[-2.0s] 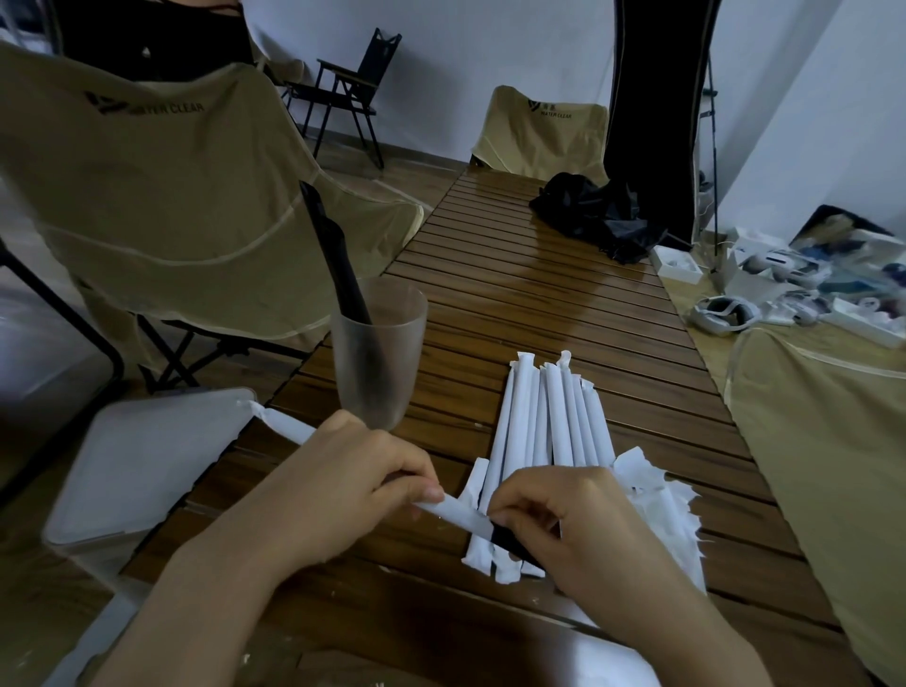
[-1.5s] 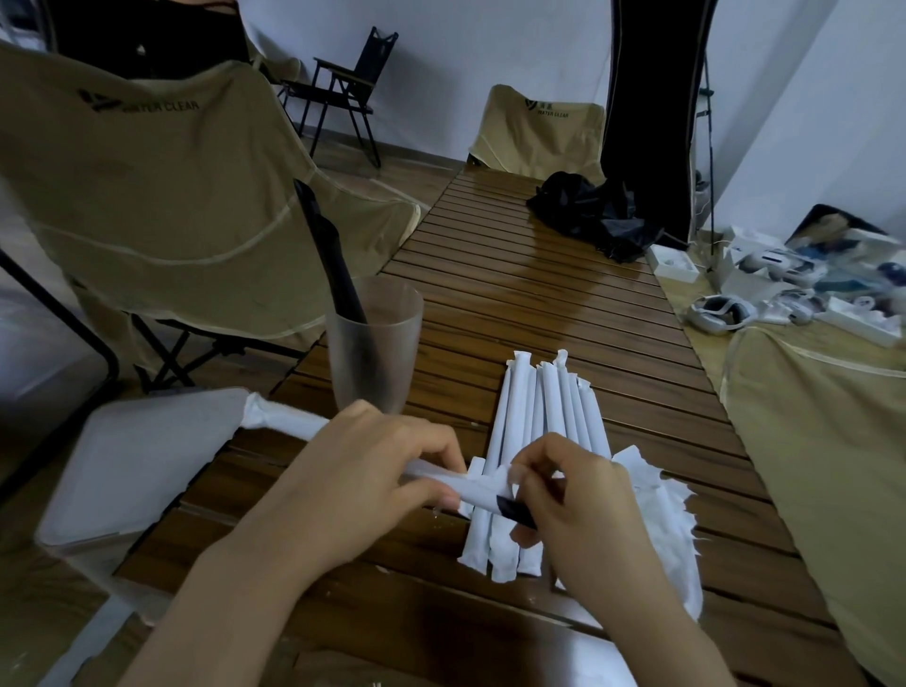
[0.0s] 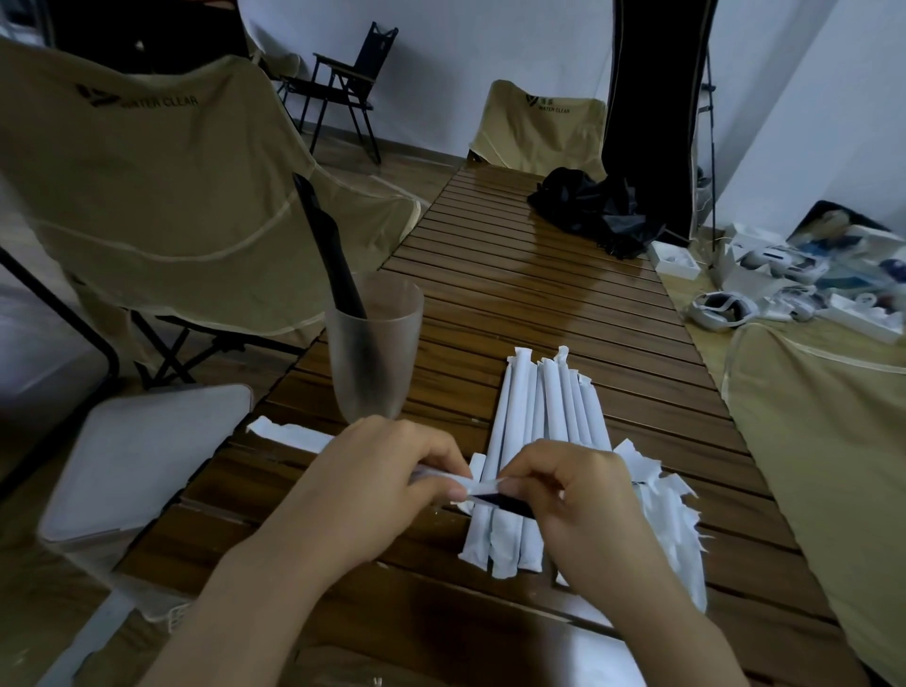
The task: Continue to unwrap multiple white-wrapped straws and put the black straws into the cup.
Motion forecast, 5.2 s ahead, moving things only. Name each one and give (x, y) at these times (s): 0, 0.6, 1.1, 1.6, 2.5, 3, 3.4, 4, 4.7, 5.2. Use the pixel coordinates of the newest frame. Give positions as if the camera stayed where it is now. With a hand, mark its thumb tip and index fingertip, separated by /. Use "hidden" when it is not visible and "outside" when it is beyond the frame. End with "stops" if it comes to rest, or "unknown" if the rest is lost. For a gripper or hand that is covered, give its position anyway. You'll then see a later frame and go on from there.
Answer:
black straw: (442, 482) (462, 474) (469, 486) (446, 479) (483, 479) (496, 462) (497, 472) (544, 458) (523, 463) (575, 443)
white paper straw wrapper: (413, 473) (368, 430) (413, 469) (366, 471) (384, 468) (407, 458) (406, 463) (455, 475) (435, 453) (477, 460)
left hand: (478, 477)/(487, 471) (511, 483)/(523, 461) (508, 482)/(521, 454) (469, 472)/(470, 469) (479, 469)/(481, 456) (469, 457)/(480, 445) (475, 451)/(470, 451) (476, 447)/(470, 451) (503, 440)/(496, 443) (502, 422)/(498, 436)
right hand: (512, 475)/(493, 495) (543, 461)/(529, 471) (569, 441)/(557, 451) (626, 478)/(628, 467) (494, 477)/(474, 475) (503, 461)/(493, 461) (498, 462)/(494, 470) (538, 465)/(506, 467) (546, 455)/(509, 455) (548, 431)/(515, 443)

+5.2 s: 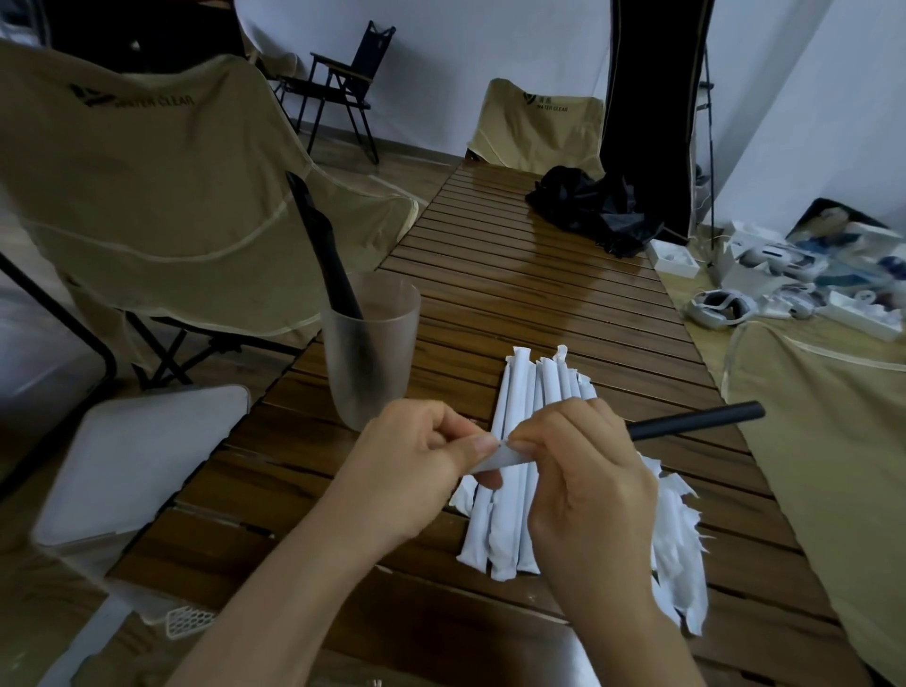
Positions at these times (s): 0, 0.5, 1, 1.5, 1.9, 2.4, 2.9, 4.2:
black straw: (573, 443) (540, 454) (547, 474) (513, 477) (512, 477) (531, 473) (546, 511) (573, 496)
white paper straw wrapper: (474, 462) (455, 463) (452, 468) (418, 455) (423, 463) (425, 446) (434, 464) (453, 465)
left hand: (500, 423)/(496, 437) (499, 429)/(487, 443) (510, 456)/(512, 460) (471, 467)/(472, 456) (476, 458)/(481, 450) (476, 455)/(482, 438) (489, 476)/(498, 453) (489, 470)/(496, 466)
right hand: (547, 432)/(513, 444) (527, 445)/(501, 449) (540, 430)/(522, 435) (615, 444)/(600, 435) (511, 471)/(498, 460) (504, 467)/(481, 449) (512, 465)/(491, 483) (522, 443)/(506, 457)

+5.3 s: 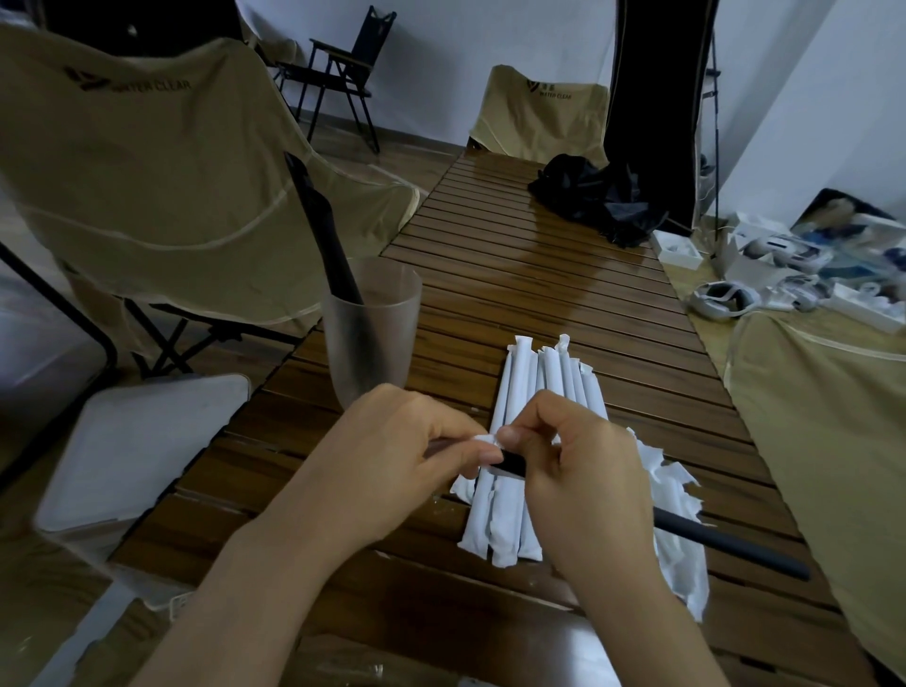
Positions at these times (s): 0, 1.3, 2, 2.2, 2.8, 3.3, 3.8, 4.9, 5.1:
black straw: (616, 504) (663, 482) (612, 478) (605, 478) (433, 362) (322, 233) (360, 290) (405, 291) (405, 291)
white paper straw wrapper: (474, 443) (436, 436) (467, 416) stops
black straw in white paper wrapper: (517, 408) (517, 408) (517, 408) (517, 408) (517, 408) (517, 408) (517, 408) (604, 250) (517, 210)
left hand: (515, 437)/(510, 457) (443, 429)/(429, 458) (498, 449)/(510, 422) (493, 438)/(496, 427) (432, 350)/(435, 334) (355, 242)/(347, 216) (376, 273)/(366, 218) (514, 433)/(536, 414) (561, 427)/(560, 396)
right hand: (519, 426)/(512, 448) (536, 409)/(533, 440) (493, 447)/(485, 434) (483, 454)/(482, 448) (491, 417)/(474, 403) (504, 491)/(499, 452) (481, 496)/(480, 462) (649, 376)/(652, 348) (606, 384)/(584, 363)

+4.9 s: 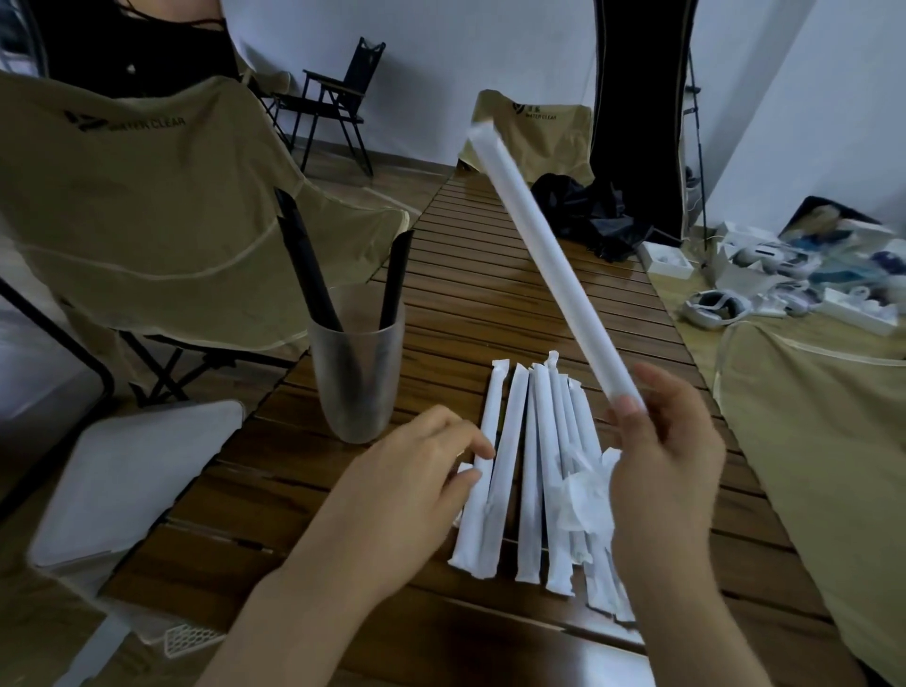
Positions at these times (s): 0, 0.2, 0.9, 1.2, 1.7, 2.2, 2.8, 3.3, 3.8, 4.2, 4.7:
black straw in white paper wrapper: (562, 280) (478, 246) (305, 496) (300, 494) (308, 503) (317, 507) (312, 511) (316, 469) (276, 434) (236, 479) (288, 485)
left hand: (495, 454)/(517, 434) (533, 448)/(535, 417) (491, 452)/(496, 431) (477, 448)/(478, 430) (442, 438)/(467, 420) (456, 436)/(447, 451) (449, 434)/(452, 436) (454, 446)/(447, 440) (405, 446)/(412, 453) (376, 444)/(401, 446) (421, 472)/(430, 477)
right hand: (625, 393)/(626, 365) (583, 402)/(561, 382) (492, 466)/(475, 458) (489, 477)/(483, 464) (479, 452)/(500, 405) (470, 466)/(470, 487) (468, 439)/(464, 475) (464, 474)/(472, 495) (522, 486)/(543, 500) (479, 494)/(491, 427) (447, 479)/(434, 478)

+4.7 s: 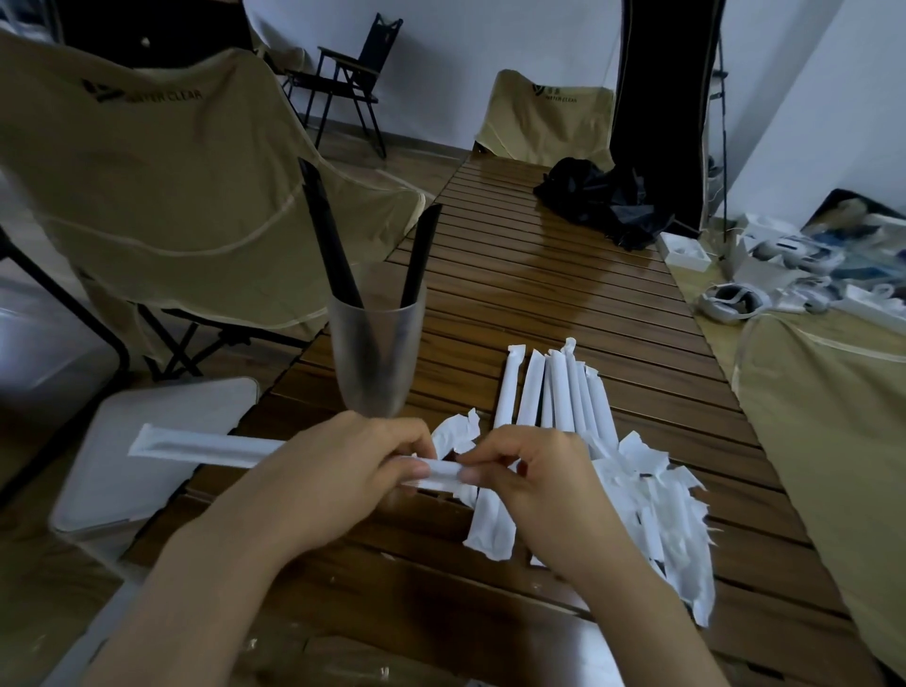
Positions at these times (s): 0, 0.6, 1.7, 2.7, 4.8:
black straw in white paper wrapper: (311, 459) (323, 461) (341, 424) (354, 435) (370, 415)
left hand: (441, 453)/(449, 458) (438, 467)/(448, 485) (441, 468)/(447, 466) (464, 468)/(458, 464) (453, 448)/(449, 458)
right hand: (465, 461)/(452, 459) (479, 473)/(451, 478) (462, 477)/(448, 485) (504, 444)/(489, 445) (490, 446)/(472, 448)

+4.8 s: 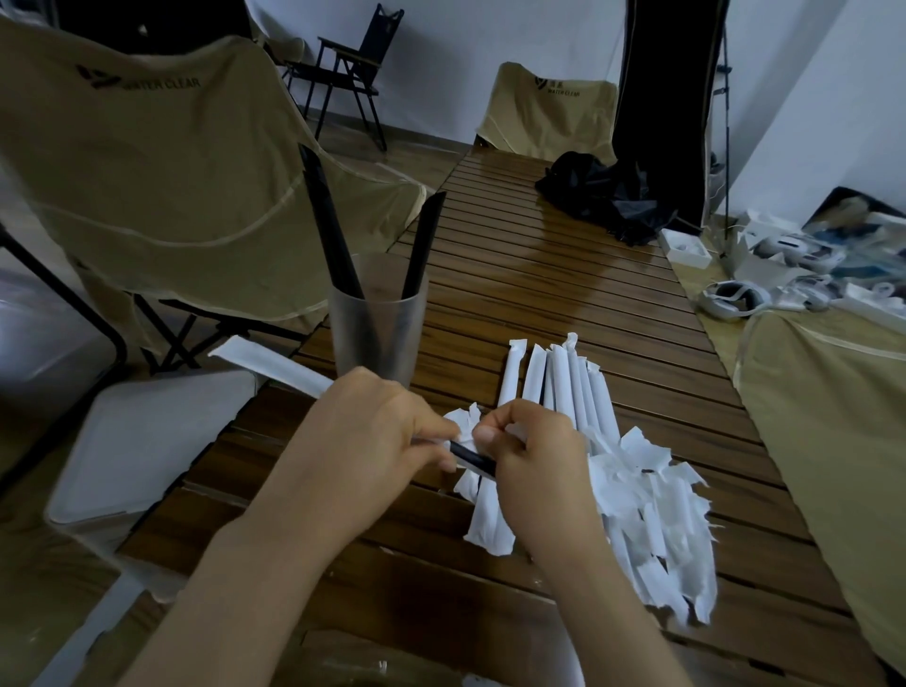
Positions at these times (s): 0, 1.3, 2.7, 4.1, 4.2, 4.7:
black straw in white paper wrapper: (371, 408) (364, 429) (391, 443) (426, 467) (424, 462) (387, 466)
left hand: (455, 442)/(451, 452) (404, 438)/(411, 433) (442, 458)/(441, 457) (455, 452)/(457, 461) (449, 456)/(452, 449) (402, 467)/(395, 453)
right hand: (492, 440)/(474, 442) (539, 413)/(532, 422) (462, 446)/(443, 466) (508, 408)/(498, 428) (511, 405)/(500, 425) (490, 432)/(483, 456)

